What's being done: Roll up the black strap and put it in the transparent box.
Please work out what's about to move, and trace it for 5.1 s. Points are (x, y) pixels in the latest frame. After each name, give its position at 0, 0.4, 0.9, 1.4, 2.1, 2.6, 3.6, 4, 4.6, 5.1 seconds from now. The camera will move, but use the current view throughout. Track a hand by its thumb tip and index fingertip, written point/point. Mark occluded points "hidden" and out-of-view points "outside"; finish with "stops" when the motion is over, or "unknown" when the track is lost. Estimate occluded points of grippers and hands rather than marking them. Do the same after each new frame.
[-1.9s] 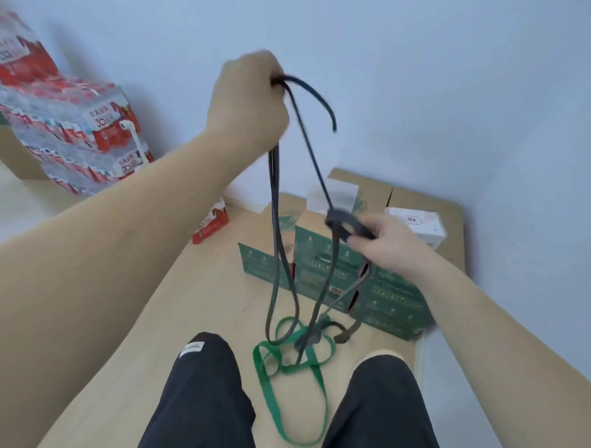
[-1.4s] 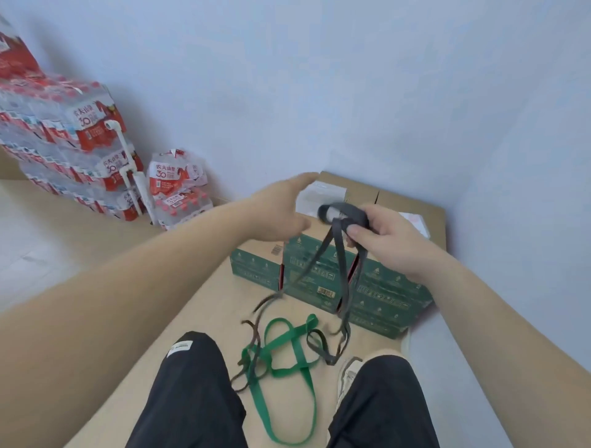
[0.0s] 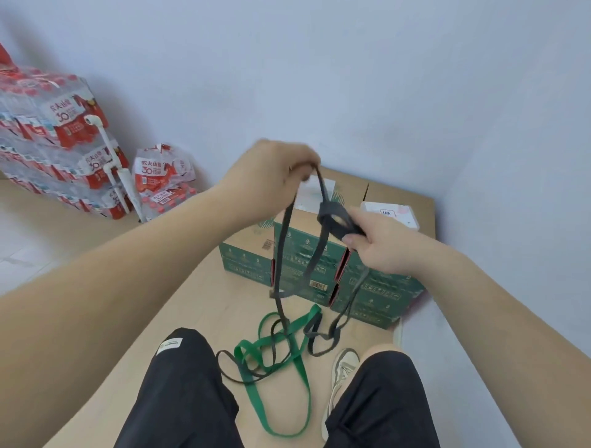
wide black strap: (338, 223) (353, 257) (345, 248) (343, 177) (328, 201) (283, 233) (273, 254) (270, 248) stops
thin black strap: (279, 277) (230, 272) (258, 366) stops
left hand: (302, 164)/(319, 164) (235, 155)/(245, 146) (311, 244)/(336, 231) (347, 105)/(348, 97) (323, 157)/(325, 155) (289, 209)/(290, 202) (263, 247)/(260, 241) (262, 246)/(263, 247) (266, 247)/(267, 242) (262, 248)/(269, 242)
right hand: (345, 236)/(344, 238) (354, 265)/(351, 269) (337, 243)/(333, 245) (359, 154)/(350, 145) (329, 181)/(332, 171) (286, 220)/(278, 204) (273, 263)/(268, 248) (277, 249)/(274, 240) (274, 255)/(275, 247) (276, 255)/(275, 253)

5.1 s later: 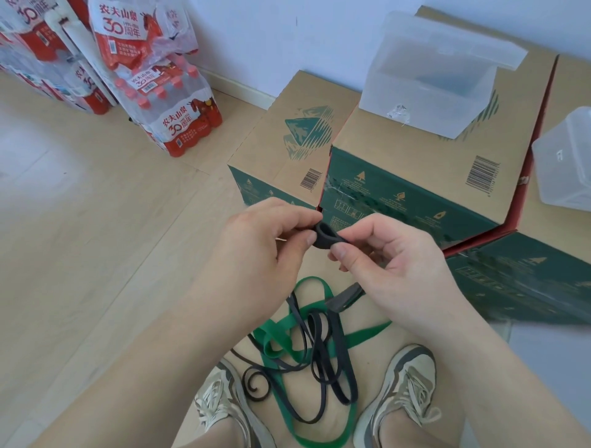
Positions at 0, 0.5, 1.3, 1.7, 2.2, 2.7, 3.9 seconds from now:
wide black strap: (327, 237) (320, 237) (323, 236) (325, 239) (309, 244) (313, 239) (318, 231)
left hand: (306, 232)/(323, 215) (308, 236)/(319, 234) (317, 243)/(312, 247) (310, 246)/(323, 250) (291, 237)/(311, 219) (304, 241)/(289, 240) (307, 244)/(307, 239)
right hand: (338, 250)/(338, 248) (328, 248)/(332, 256) (333, 243)/(329, 237) (332, 243)/(330, 240) (321, 247)/(310, 239) (319, 244)/(317, 234) (325, 241)/(320, 223)

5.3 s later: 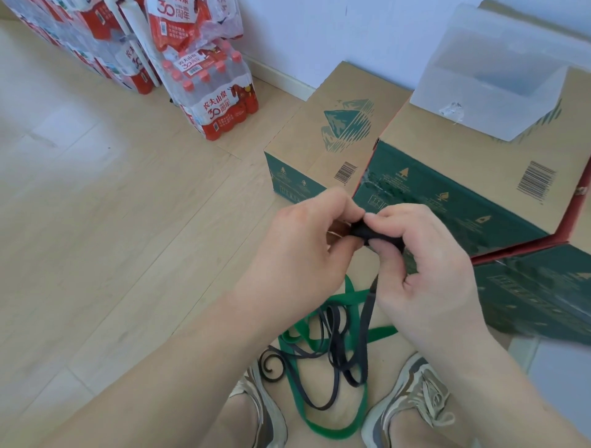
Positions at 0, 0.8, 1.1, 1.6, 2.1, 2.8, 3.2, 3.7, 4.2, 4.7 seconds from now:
wide black strap: (369, 233) (367, 227) (367, 217) (371, 223) (362, 224) (372, 212) (368, 215) (364, 237) (370, 240) (369, 234)
left hand: (353, 239)/(360, 225) (352, 238)/(366, 211) (356, 233)/(361, 201) (371, 244)/(360, 224) (351, 239)/(361, 199) (353, 221)/(359, 192) (350, 228)/(355, 187) (350, 233)/(368, 201) (366, 246)/(378, 205) (362, 237)/(369, 213)
right hand: (384, 243)/(372, 230) (376, 243)/(381, 217) (377, 238)/(386, 211) (389, 241)/(382, 212) (374, 241)/(391, 205) (373, 240)/(388, 191) (379, 235)/(404, 198) (376, 243)/(384, 210) (383, 249)/(368, 216) (396, 245)/(372, 214)

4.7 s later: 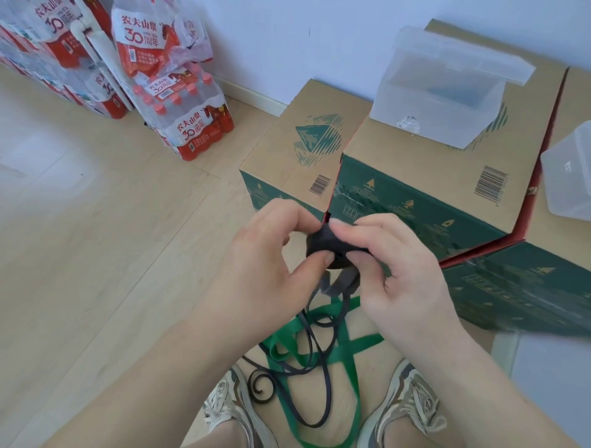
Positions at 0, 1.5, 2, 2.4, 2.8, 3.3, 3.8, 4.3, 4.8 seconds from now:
wide black strap: (332, 248) (327, 233) (328, 234) (324, 239) (330, 249) (333, 240) (341, 247) (336, 244) (335, 228)
left hand: (325, 251)/(329, 227) (307, 237)/(316, 205) (301, 238)/(305, 209) (303, 240)/(323, 206) (314, 249)/(331, 207) (323, 245)/(329, 199) (325, 248)/(331, 206) (325, 243)/(329, 223) (313, 236)/(314, 200)
right hand: (362, 255)/(334, 228) (349, 252)/(343, 212) (348, 255)/(345, 214) (345, 253)/(350, 217) (347, 260)/(339, 224) (358, 253)/(343, 224) (371, 248)/(354, 226) (367, 254)/(347, 217) (363, 248)/(367, 202)

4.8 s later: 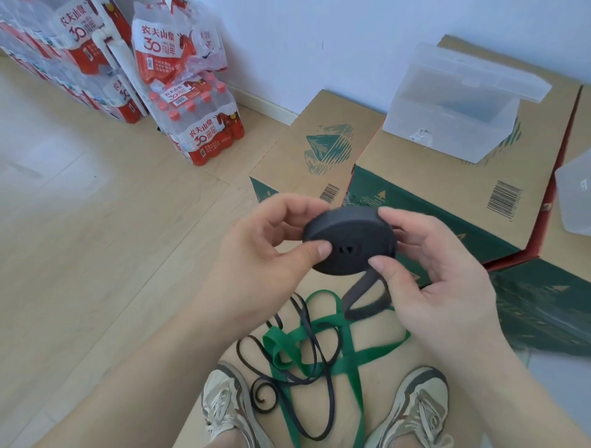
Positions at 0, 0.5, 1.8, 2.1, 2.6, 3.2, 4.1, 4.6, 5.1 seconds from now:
wide black strap: (349, 241) (358, 257) (350, 274) (343, 265) (350, 271) (354, 261) (496, 303) (438, 207) (418, 172)
transparent box with hinged lid: (458, 104) (458, 104) (458, 104) (458, 104) (458, 104) (458, 104) (458, 104) (458, 104) (464, 116)
left hand: (326, 248)/(329, 213) (339, 260)/(348, 215) (335, 267)/(355, 230) (323, 250)/(342, 222) (333, 260)/(346, 228) (327, 249)/(355, 219) (488, 278)/(527, 236) (419, 171)/(440, 140) (398, 146)/(429, 120)
right hand: (376, 261)/(382, 217) (379, 267)/(364, 228) (367, 270)/(354, 243) (377, 252)/(375, 236) (365, 269)/(367, 248) (371, 255)/(394, 215) (509, 275)/(511, 236) (513, 181)/(505, 147) (490, 132)/(512, 102)

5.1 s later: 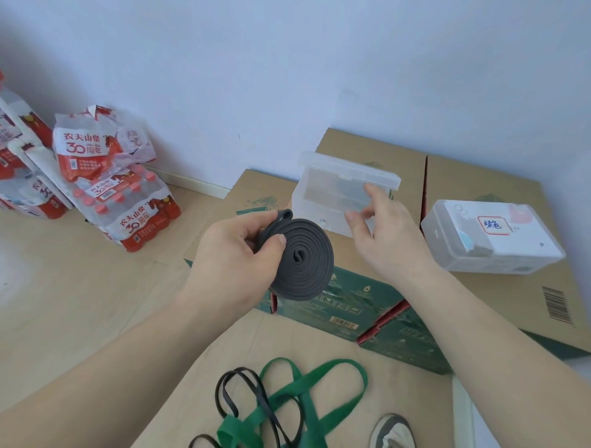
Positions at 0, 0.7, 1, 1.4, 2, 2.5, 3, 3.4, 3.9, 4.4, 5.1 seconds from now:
wide black strap: (297, 257) (353, 199) (356, 207) (367, 254) (376, 268) (375, 260) (373, 262) (372, 260) (368, 261) (367, 261) (365, 233)
transparent box with hinged lid: (340, 196) (381, 210) (382, 216) (369, 213) (371, 215) (375, 218) (372, 220) (373, 220) (373, 220) (371, 221) (368, 207)
left hand: (280, 238)/(294, 219) (341, 174)/(347, 155) (347, 181)/(357, 163) (363, 228)/(383, 212) (369, 240)/(395, 232) (359, 254)/(376, 227) (350, 256)/(367, 239) (355, 264)/(351, 258) (354, 251)/(363, 231) (350, 281)/(349, 253) (346, 246)/(352, 236)
right hand: (353, 211)/(365, 186) (369, 240)/(403, 181) (363, 255)/(399, 176) (358, 290)/(410, 197) (355, 299)/(384, 235) (360, 289)/(380, 231) (356, 290)/(375, 239) (357, 289)/(375, 241) (362, 287)/(377, 238) (370, 285)/(382, 240) (384, 250)/(405, 220)

